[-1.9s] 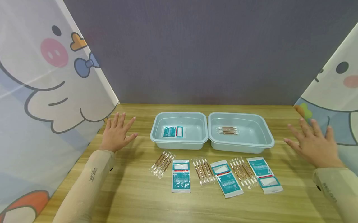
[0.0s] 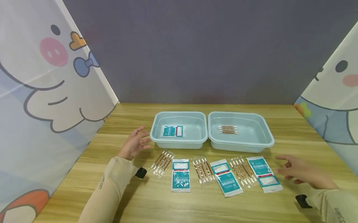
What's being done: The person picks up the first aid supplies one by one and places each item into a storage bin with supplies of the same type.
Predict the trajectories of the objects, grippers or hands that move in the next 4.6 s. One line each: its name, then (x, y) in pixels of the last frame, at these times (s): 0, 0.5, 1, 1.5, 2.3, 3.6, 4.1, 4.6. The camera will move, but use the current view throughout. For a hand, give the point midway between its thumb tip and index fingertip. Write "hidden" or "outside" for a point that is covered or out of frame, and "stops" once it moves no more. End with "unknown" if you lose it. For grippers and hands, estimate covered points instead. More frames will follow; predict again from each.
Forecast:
teal and white sachet: (265, 174) (264, 174) (261, 175) (259, 173) (254, 162) (223, 136) (210, 128) (194, 122)
left hand: (143, 132) (149, 135) stops
right hand: (280, 166) (266, 169) (266, 169) (266, 166) (258, 154) (230, 128) (216, 118) (197, 113)

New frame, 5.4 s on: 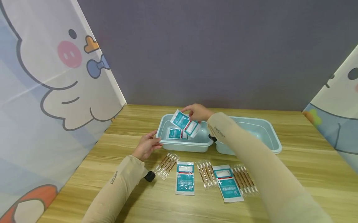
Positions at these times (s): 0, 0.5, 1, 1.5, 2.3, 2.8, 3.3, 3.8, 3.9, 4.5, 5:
teal and white sachet: (186, 124) (187, 127) (187, 131) (188, 136) stops
right hand: (185, 116) (186, 120) (186, 124) (187, 123) (193, 131) (204, 148) (218, 169) (226, 175) (226, 177) (223, 187) (221, 184)

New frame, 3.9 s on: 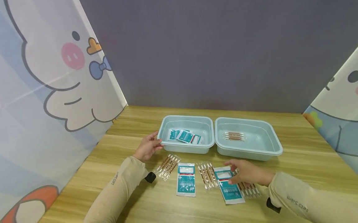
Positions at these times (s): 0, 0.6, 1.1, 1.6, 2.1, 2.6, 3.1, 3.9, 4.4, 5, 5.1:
teal and white sachet: (229, 185) (229, 185) (228, 186) (227, 183) (226, 175) (223, 179) (211, 165) (206, 144) (194, 127) (190, 119) (189, 118)
right hand: (227, 178) (224, 188) (221, 185) (220, 182) (220, 170) (214, 169) (205, 154) (201, 138) (190, 122) (186, 115) (185, 116)

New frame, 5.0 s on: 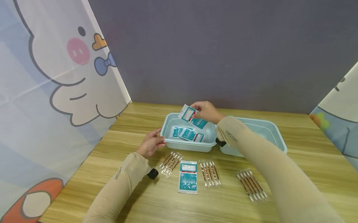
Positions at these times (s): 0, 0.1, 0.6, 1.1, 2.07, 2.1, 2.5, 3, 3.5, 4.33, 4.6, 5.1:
teal and white sachet: (194, 117) (192, 117) (190, 118) (191, 119) (194, 127) (194, 127) (196, 128) (197, 134) stops
right hand: (189, 114) (188, 114) (186, 116) (187, 117) (189, 123) (189, 123) (192, 124) (195, 125) (192, 129) (182, 148) (181, 159) (181, 170)

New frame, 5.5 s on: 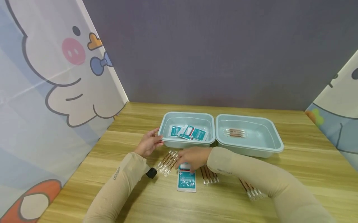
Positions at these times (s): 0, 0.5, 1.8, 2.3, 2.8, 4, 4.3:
teal and white sachet: (187, 175) (187, 176) (187, 177) (188, 176) (183, 179) (187, 140) (192, 125)
right hand: (183, 175) (182, 181) (184, 182) (182, 179) (176, 175) (184, 132) (190, 117)

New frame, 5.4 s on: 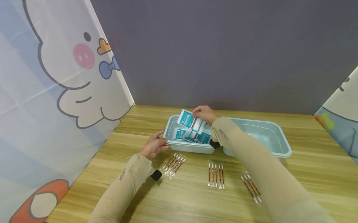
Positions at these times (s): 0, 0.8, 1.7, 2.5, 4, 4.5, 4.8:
teal and white sachet: (192, 122) (189, 129) (189, 138) stops
left hand: (164, 137) (165, 136) (165, 137) (164, 137) (160, 140) (160, 151) (163, 159)
right hand: (192, 114) (186, 122) (189, 132) (239, 130) (289, 152) (292, 155) (291, 155)

